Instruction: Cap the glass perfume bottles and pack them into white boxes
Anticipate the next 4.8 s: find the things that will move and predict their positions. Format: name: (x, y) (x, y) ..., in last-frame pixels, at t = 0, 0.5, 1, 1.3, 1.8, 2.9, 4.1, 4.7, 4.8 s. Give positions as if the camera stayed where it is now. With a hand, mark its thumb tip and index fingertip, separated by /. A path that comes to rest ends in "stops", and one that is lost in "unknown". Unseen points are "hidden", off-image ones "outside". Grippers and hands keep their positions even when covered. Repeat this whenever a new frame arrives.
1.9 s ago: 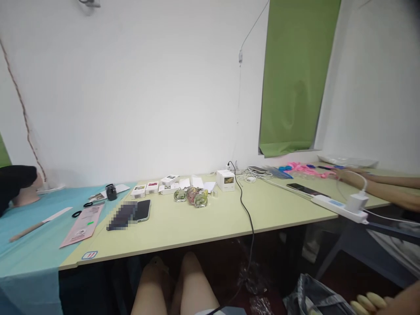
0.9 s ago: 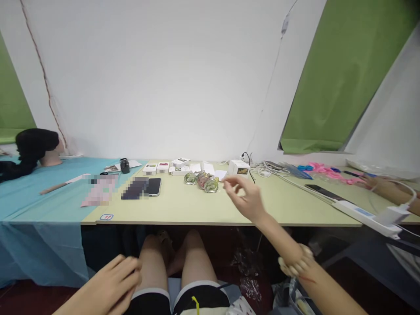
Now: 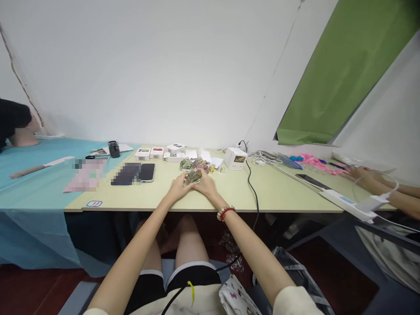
green glass perfume bottle: (193, 177) (185, 175) stops
clear perfume cap: hidden hidden hidden hidden hidden hidden (209, 169) (217, 171) (219, 169)
left hand: (194, 184)/(191, 175) (183, 176)/(183, 169) (181, 176)/(182, 168) (182, 176)/(182, 169) (182, 177)/(183, 170) (188, 176)/(184, 171) (185, 176)/(182, 169) stops
right hand: (191, 185)/(196, 172) (210, 174)/(213, 169) (207, 174)/(213, 170) (209, 175)/(210, 175) (211, 174)/(209, 172) (207, 174)/(207, 175) (210, 171)/(215, 168) (219, 171)/(218, 168) (220, 170)/(220, 167)

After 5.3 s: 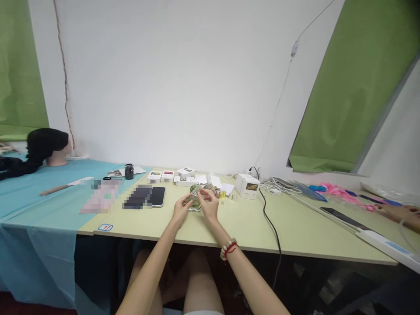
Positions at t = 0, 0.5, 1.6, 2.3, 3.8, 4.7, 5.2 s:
left hand: (194, 202)/(194, 195) (195, 203)/(195, 195) (195, 203)/(194, 195) (195, 203)/(195, 195) (195, 203)/(193, 195) (198, 194)/(196, 194) (200, 199)/(197, 196)
right hand: (200, 193)/(199, 190) (197, 195)/(196, 191) (195, 195)/(200, 186) (197, 195)/(195, 188) (233, 203)/(235, 196) (232, 202)/(235, 198) (234, 201)/(235, 200)

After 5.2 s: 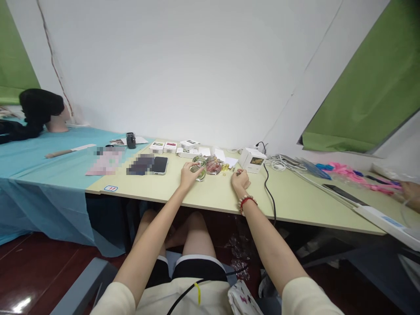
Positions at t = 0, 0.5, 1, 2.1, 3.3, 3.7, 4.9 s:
clear perfume cap: (237, 172) (236, 171) (237, 171) (238, 167) (201, 161) (201, 161) hidden
left hand: (203, 169)/(200, 166) (202, 167)/(199, 157) (203, 168)/(203, 163) (205, 170)/(201, 162) (203, 177)/(200, 167) (202, 176)/(199, 167) (189, 172)/(187, 163)
right hand: (236, 174)/(239, 172) (236, 173)/(238, 172) (236, 173)/(238, 172) (237, 167)/(236, 165) (198, 166)/(200, 160) (197, 167)/(199, 161) (202, 169)/(202, 164)

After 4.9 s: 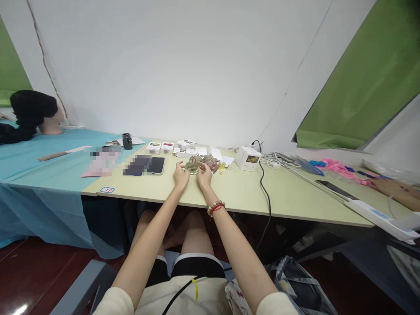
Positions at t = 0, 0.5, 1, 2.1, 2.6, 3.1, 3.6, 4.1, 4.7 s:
white perfume box with dark picture: (186, 144) (186, 144) (186, 144) (186, 144) (186, 144) (186, 144) (190, 140) (188, 138) (170, 141)
left hand: (186, 172)/(183, 163) (185, 171)/(185, 163) (185, 167)/(186, 164) (190, 171)/(190, 164) (191, 176)/(194, 172) (174, 161)/(176, 160) (188, 146)/(182, 138) (188, 146)/(181, 137) (174, 146)/(168, 138)
right hand: (199, 168)/(198, 163) (195, 165)/(197, 162) (197, 166)/(203, 161) (195, 171)/(203, 165) (198, 175)/(193, 174) (194, 182)/(189, 181) (196, 188)/(191, 186) (189, 188)/(189, 189) (196, 187)/(190, 186)

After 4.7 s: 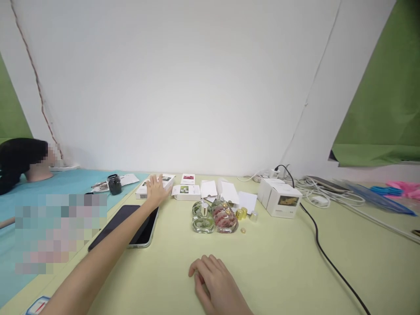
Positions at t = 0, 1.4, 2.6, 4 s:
white perfume box with dark picture: (165, 181) hidden (153, 193) (153, 193)
white perfume box with green picture: (186, 192) (165, 204) (169, 225) (157, 222)
left hand: (171, 187)/(163, 176) (168, 214)/(165, 188) (192, 244)/(161, 215) (174, 251)/(170, 221)
right hand: (203, 279)/(192, 279) (248, 206)/(249, 201) (175, 222)/(169, 223) (183, 255)/(196, 229)

